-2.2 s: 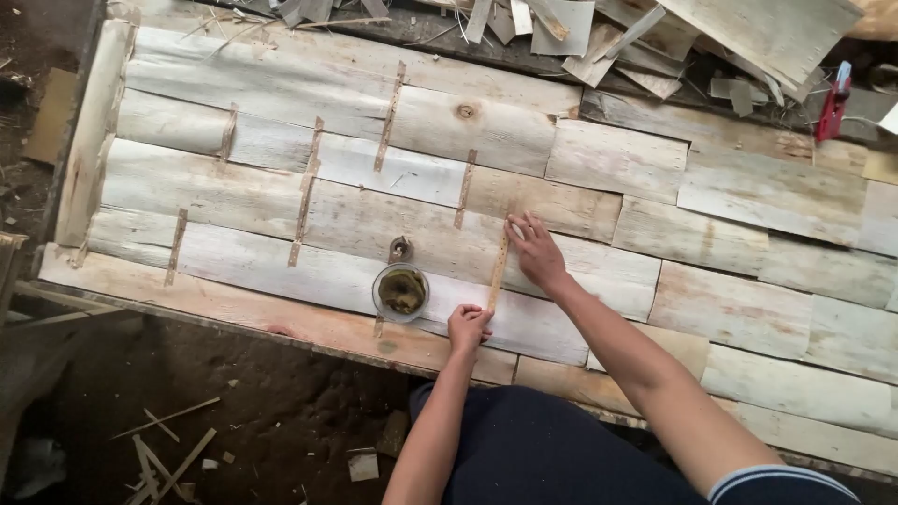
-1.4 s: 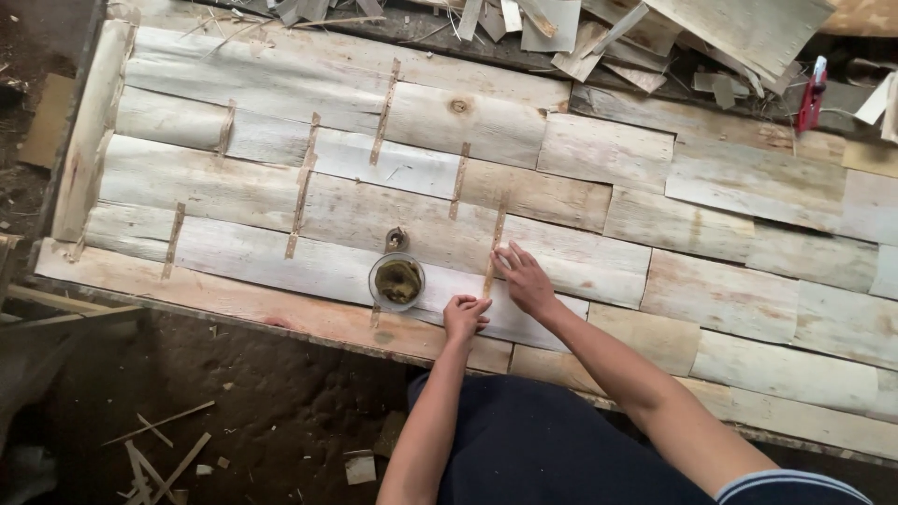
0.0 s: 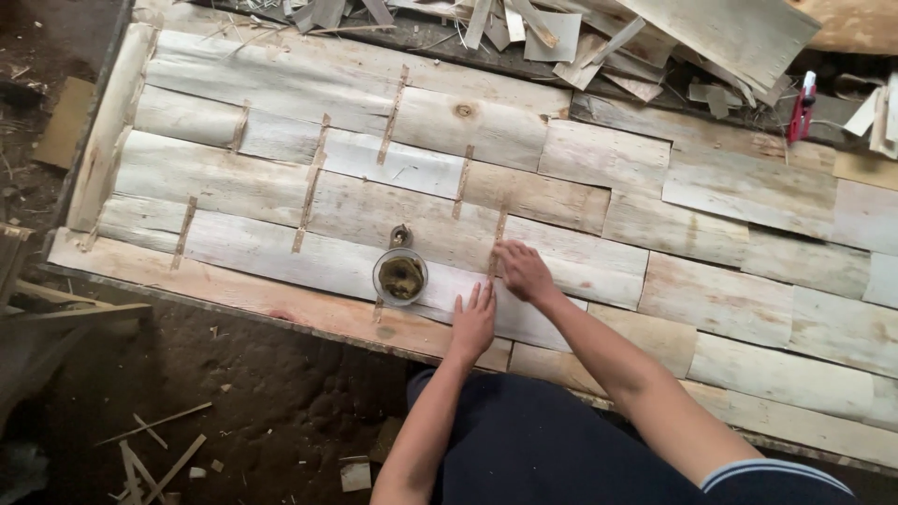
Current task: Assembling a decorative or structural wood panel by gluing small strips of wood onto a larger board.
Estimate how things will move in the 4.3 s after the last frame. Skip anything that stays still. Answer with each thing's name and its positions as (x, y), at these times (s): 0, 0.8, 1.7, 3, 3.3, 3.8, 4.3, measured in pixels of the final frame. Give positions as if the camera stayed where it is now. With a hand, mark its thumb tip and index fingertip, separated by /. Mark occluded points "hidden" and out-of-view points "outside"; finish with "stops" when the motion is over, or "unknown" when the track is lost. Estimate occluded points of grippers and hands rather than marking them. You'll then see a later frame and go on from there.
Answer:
clear bowl with wet sponge: (400, 276) (400, 276) (398, 278) (454, 266) stops
small roll of brown tape: (401, 236) (401, 236) (401, 230) (421, 205) stops
perforated brown tape strip: (497, 250) (499, 225) stops
left hand: (486, 316)/(494, 292) (483, 322)/(490, 314) (411, 246)/(406, 226) (432, 208)/(419, 185) stops
right hand: (502, 263)/(492, 250) (495, 268)/(501, 249) (421, 276)/(423, 277) (557, 106)/(556, 96) (565, 97)/(568, 98) (593, 98)/(593, 96) (604, 93)/(606, 87)

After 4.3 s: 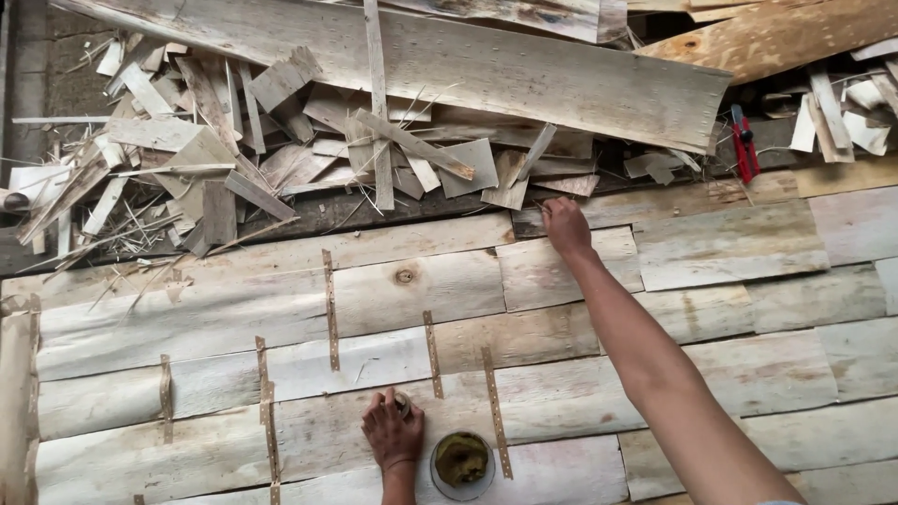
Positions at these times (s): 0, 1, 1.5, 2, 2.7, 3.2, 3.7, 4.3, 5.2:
small roll of brown tape: (401, 407) (400, 407) (398, 411) (437, 457) outside outside (443, 503) outside outside
left hand: (414, 407)/(391, 389) (412, 406)/(390, 388) (413, 414)/(387, 393) (453, 469)/(431, 433) outside/(429, 469) outside/(428, 470) outside/(463, 487) outside outside
right hand: (544, 212)/(545, 205) (545, 247)/(552, 253) (574, 298)/(567, 299) (458, 494)/(456, 450) outside outside outside/(457, 501) outside/(481, 504) (494, 491)/(506, 484)

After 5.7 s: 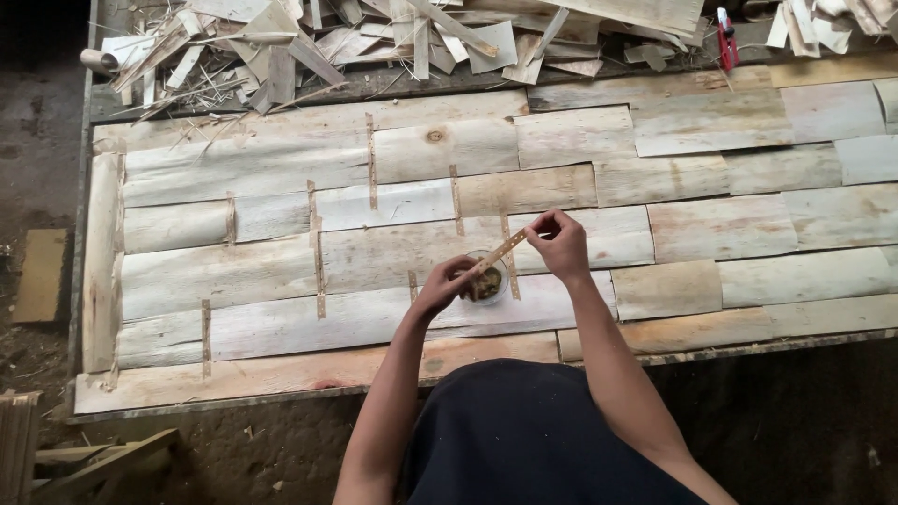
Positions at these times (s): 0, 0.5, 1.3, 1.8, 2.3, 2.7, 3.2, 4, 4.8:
small roll of brown tape: (460, 276) (448, 279) (439, 275) (444, 276) (458, 270) (462, 269) (463, 266) (395, 282) (392, 283)
perforated brown tape strip: (498, 252) (502, 248) (510, 243) (521, 250) (475, 265) hidden hidden (493, 222) (440, 263)
left hand: (483, 270)/(485, 270) (468, 271)/(472, 268) (455, 269)/(456, 268) (463, 271)/(457, 271) (479, 269)/(468, 266) (482, 272)/(477, 270) (473, 262)/(475, 266) (402, 291)/(386, 255) (460, 290)/(455, 284)
right hand: (526, 231)/(533, 227) (543, 222)/(552, 220) (564, 220)/(572, 218) (579, 231)/(587, 226) (475, 274)/(471, 263) (478, 272)/(476, 265) (475, 264)/(471, 262) (504, 217)/(508, 213) (490, 282)/(491, 276)

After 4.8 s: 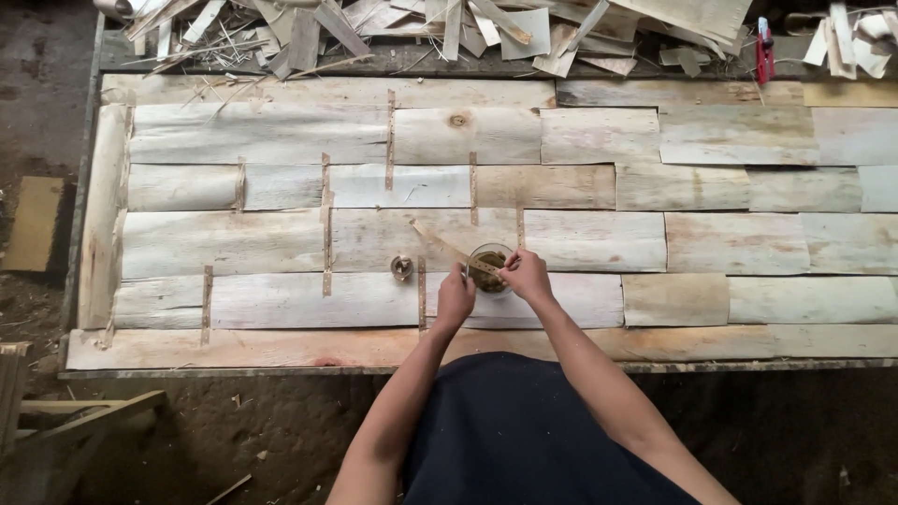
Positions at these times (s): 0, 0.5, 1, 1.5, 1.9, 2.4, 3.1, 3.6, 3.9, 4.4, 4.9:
perforated brown tape strip: (453, 250) (455, 248) (454, 247) (453, 247) (453, 251) (480, 270) (548, 260) (602, 236) (596, 236) (598, 218) (598, 209)
left hand: (471, 279)/(466, 273) (494, 300)/(499, 268) (492, 309)/(490, 263) (486, 311)/(495, 262) (488, 308)/(492, 262) (488, 304)/(493, 271) (497, 306)/(493, 265) (579, 234)/(589, 209) (598, 237)/(609, 221) (589, 235)/(594, 197) (593, 210)/(564, 174)
right hand: (502, 274)/(504, 269) (502, 271)/(505, 270) (502, 277)/(496, 285) (497, 270)/(494, 285) (499, 275)/(495, 282) (518, 290)/(517, 290) (587, 256)/(585, 255) (607, 239)/(618, 241) (605, 248)/(602, 240) (612, 226)/(613, 230) (612, 209)/(610, 198)

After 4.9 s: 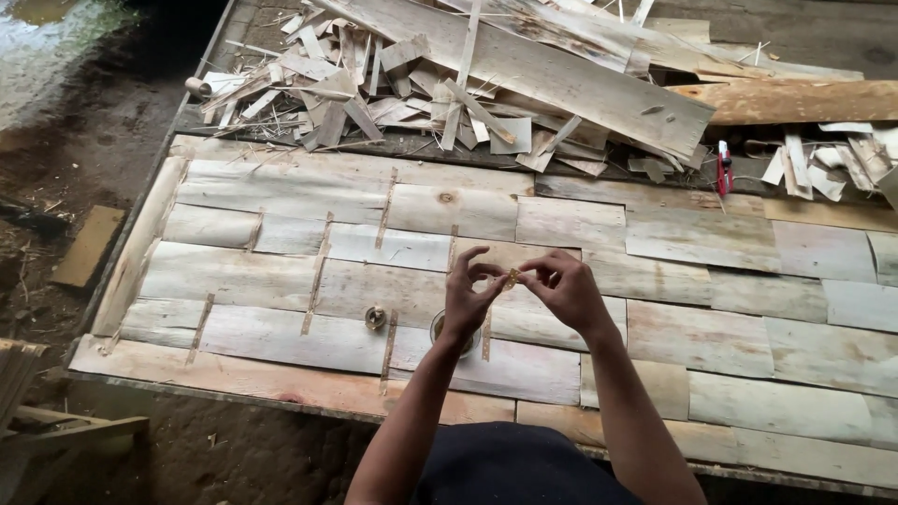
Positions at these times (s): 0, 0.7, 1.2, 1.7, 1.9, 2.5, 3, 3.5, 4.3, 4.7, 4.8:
perforated brown tape strip: (512, 278) (512, 275) (514, 269) (531, 243) (529, 232) (516, 216) stops
left hand: (510, 279)/(488, 247) (503, 293)/(498, 259) (496, 296)/(490, 270) (509, 302)/(491, 271) (510, 293)/(491, 270) (507, 267)/(494, 260) (509, 256)/(496, 253) stops
right hand: (521, 278)/(520, 269) (528, 262)/(527, 256) (537, 248)/(536, 243) (562, 193)/(564, 190) (554, 181)/(555, 177) (524, 171)/(524, 170) (515, 176)/(516, 172) stops

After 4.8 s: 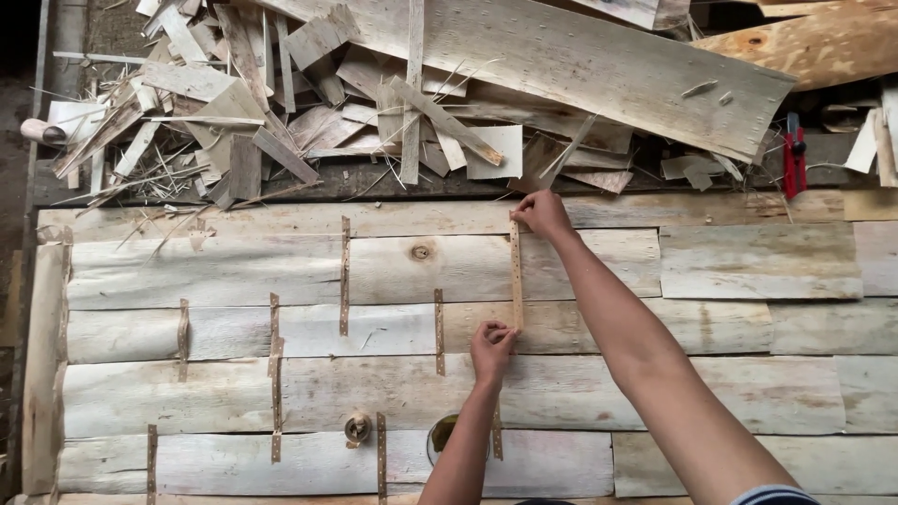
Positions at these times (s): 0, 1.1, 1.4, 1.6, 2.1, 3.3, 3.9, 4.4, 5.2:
left hand: (519, 330)/(505, 327) (519, 333)/(508, 331) (519, 339)/(507, 334) (500, 322)/(497, 314) (504, 309)/(510, 305) (500, 286)/(504, 252) (500, 284)/(504, 251) (501, 283)/(505, 251) (499, 283)/(517, 258)
right hand: (512, 218)/(511, 214) (525, 242)/(527, 238) (532, 308)/(531, 309) (543, 311)/(540, 311) (528, 301)/(520, 313) (538, 254)/(525, 235) (514, 330)/(515, 331) (521, 333)/(521, 330) (523, 340)/(524, 343)

